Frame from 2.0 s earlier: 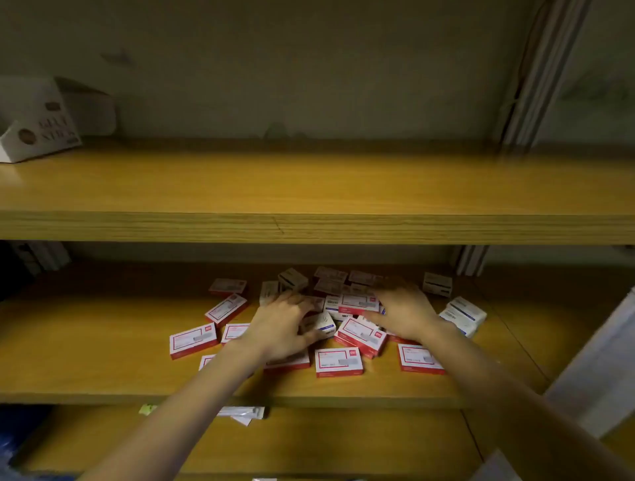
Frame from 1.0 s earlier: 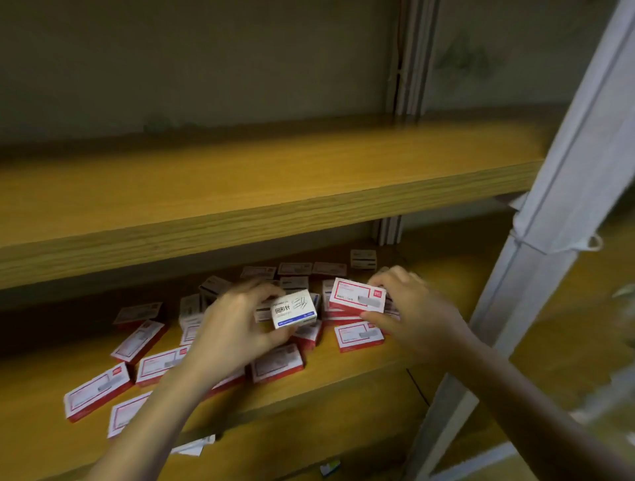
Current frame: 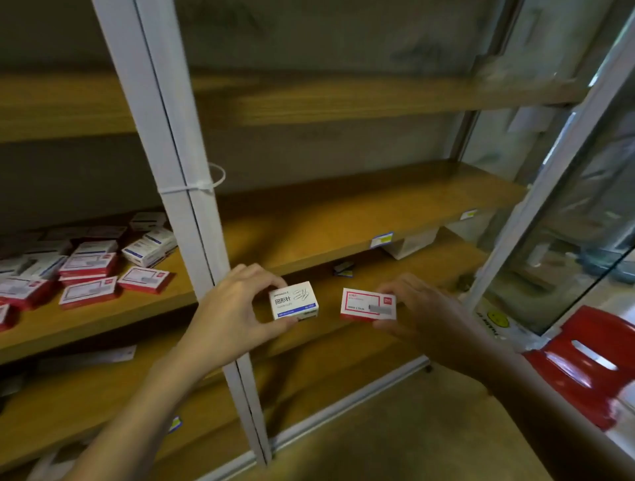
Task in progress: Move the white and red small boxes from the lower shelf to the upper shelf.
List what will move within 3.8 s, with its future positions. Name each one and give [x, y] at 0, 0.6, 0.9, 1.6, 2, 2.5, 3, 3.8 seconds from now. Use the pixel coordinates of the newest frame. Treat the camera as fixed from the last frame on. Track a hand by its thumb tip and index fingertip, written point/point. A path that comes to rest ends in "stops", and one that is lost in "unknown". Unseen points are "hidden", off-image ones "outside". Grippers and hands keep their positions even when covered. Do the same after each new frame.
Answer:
white and blue small box: [294, 300] [345, 230] [354, 221] stops
red and white small box: [368, 305] [412, 224] [421, 203] [460, 184] [483, 184] [481, 189] stops
left hand: [303, 321]/[293, 284] [354, 235]/[342, 213] [363, 222]/[350, 210] [426, 185]/[403, 191] [458, 177]/[430, 185] [464, 182]/[434, 189] [448, 242]/[422, 245] [263, 402]/[216, 400]
right hand: [370, 318]/[371, 286] [417, 229]/[410, 211] [425, 206]/[418, 192] [466, 185]/[453, 176] [489, 185]/[476, 177] [486, 175]/[471, 168] [463, 212]/[441, 205] [300, 352]/[263, 341]

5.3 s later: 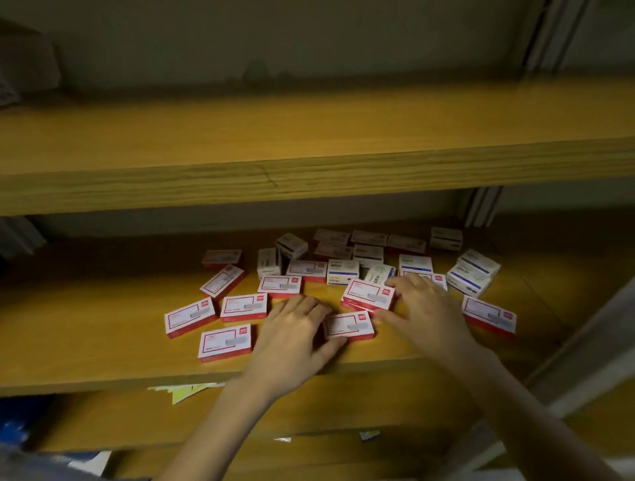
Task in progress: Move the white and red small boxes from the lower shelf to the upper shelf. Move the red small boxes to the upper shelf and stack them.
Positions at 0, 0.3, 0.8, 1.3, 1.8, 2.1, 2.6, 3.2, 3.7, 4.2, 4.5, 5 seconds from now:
red and white small box: [349, 325] [347, 326] [400, 325] outside outside outside outside outside outside outside outside outside
red and white small box: [368, 294] [389, 282] [495, 341] outside outside outside outside outside outside outside outside outside
left hand: [351, 330]/[339, 300] [353, 336]/[347, 297] [408, 340]/[401, 293] outside outside outside outside outside outside outside outside outside
right hand: [368, 303]/[382, 268] [390, 292]/[408, 262] [502, 372]/[520, 338] outside outside outside outside outside outside outside outside outside

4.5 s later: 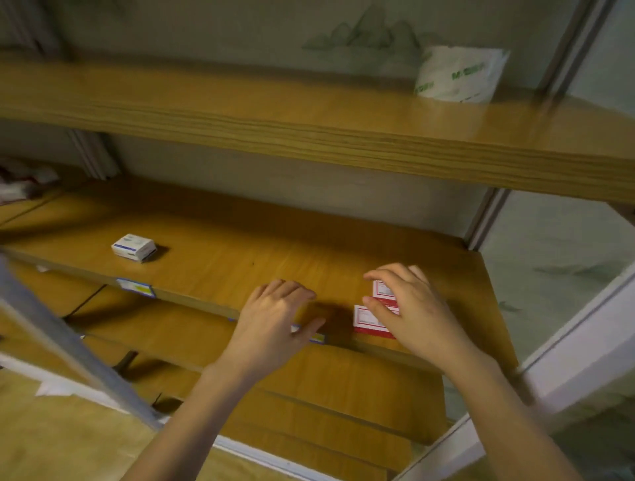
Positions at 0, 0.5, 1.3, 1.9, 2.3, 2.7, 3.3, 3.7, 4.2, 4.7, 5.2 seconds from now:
red and white small box: outside outside outside outside outside outside outside outside outside outside [62, 335]
red and white small box: outside outside outside outside outside outside outside outside outside outside [34, 461]
left hand: [325, 318]/[315, 298] outside outside outside outside outside outside outside outside outside [37, 347]/[79, 314]
right hand: [361, 291]/[358, 266] [88, 313]/[93, 292] outside outside outside outside outside outside outside outside outside/[61, 453]

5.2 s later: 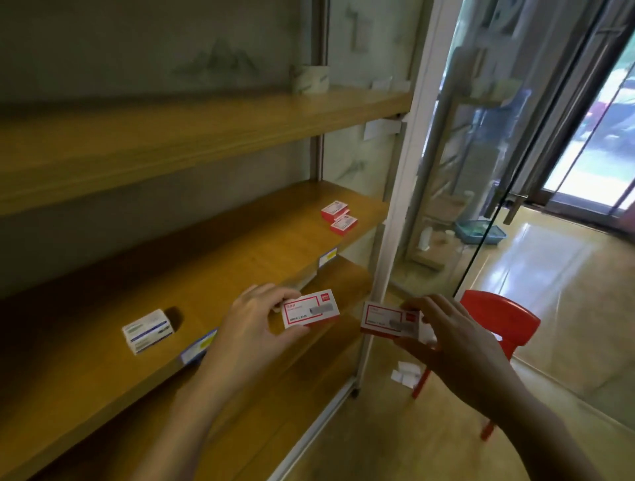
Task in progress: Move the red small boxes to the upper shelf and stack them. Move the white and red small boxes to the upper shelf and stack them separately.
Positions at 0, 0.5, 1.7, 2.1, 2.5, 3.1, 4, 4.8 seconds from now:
red and white small box: [310, 308] [327, 253] [336, 229] stops
red and white small box: [390, 321] [380, 242] [346, 216] [351, 213] stops
left hand: [314, 320]/[309, 285] [336, 255]/[325, 233] [342, 230]/[321, 221] [323, 250]/[301, 258] [258, 427]/[227, 440] unknown
right hand: [393, 340]/[396, 298] [386, 242]/[382, 220] [360, 209]/[345, 196] [345, 220]/[325, 216] [285, 349]/[251, 349] unknown

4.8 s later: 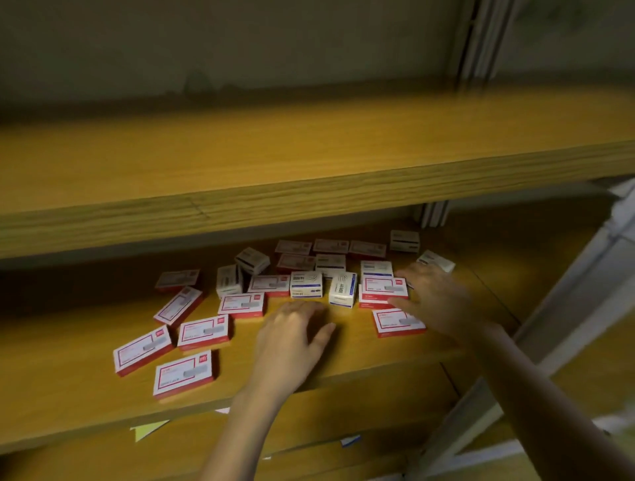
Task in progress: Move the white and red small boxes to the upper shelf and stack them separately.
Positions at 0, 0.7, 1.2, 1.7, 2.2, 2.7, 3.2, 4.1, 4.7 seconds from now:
white and blue small box: [342, 288] [346, 285] [369, 311] outside outside outside outside stops
red and white small box: [384, 288] [422, 287] [464, 335] outside outside outside outside outside hidden
left hand: [338, 316]/[330, 294] [359, 290]/[336, 280] [368, 329]/[367, 293] outside outside outside outside outside outside
right hand: [385, 291]/[391, 264] [419, 295]/[430, 259] [465, 353]/[472, 305] outside outside outside outside outside outside

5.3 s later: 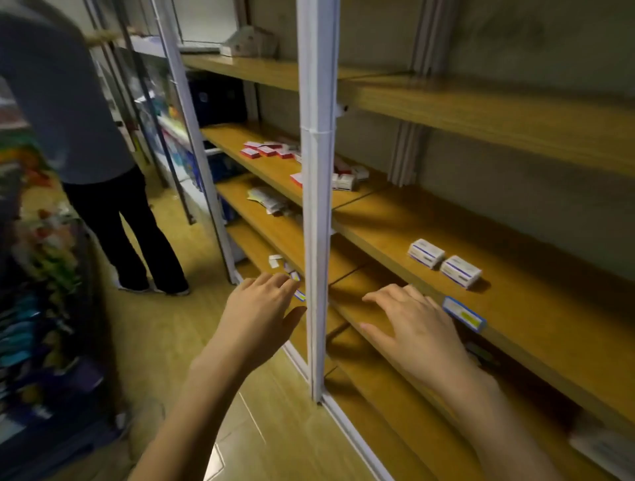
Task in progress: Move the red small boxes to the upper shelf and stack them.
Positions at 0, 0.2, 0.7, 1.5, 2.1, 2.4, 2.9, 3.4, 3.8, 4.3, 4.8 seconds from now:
red and white small box: [311, 173] [311, 173] [311, 173] [311, 173] [311, 173] [311, 174] [303, 168] [271, 173] [274, 220] [346, 275] [537, 361]
red and white small box: [299, 179] [299, 179] [299, 179] [299, 179] [299, 176] [289, 169] [284, 169] [271, 194] [270, 253] [336, 337] [586, 465]
left hand: [309, 307]/[301, 285] [261, 279]/[257, 252] [220, 221]/[220, 208] [258, 164]/[265, 162] [286, 159]/[299, 153] [298, 166]/[314, 159] [291, 161]/[304, 155] [251, 162]/[273, 161] [248, 209]/[273, 205] [312, 258]/[349, 258] [506, 345]/[543, 336]
right hand: [353, 314]/[352, 285] [292, 281]/[296, 257] [232, 220]/[237, 206] [276, 169]/[286, 162] [291, 168]/[310, 163] [280, 161]/[300, 156] [271, 166]/[289, 160] [257, 188]/[277, 183] [249, 247]/[277, 246] [306, 327]/[355, 335] [555, 462]/outside

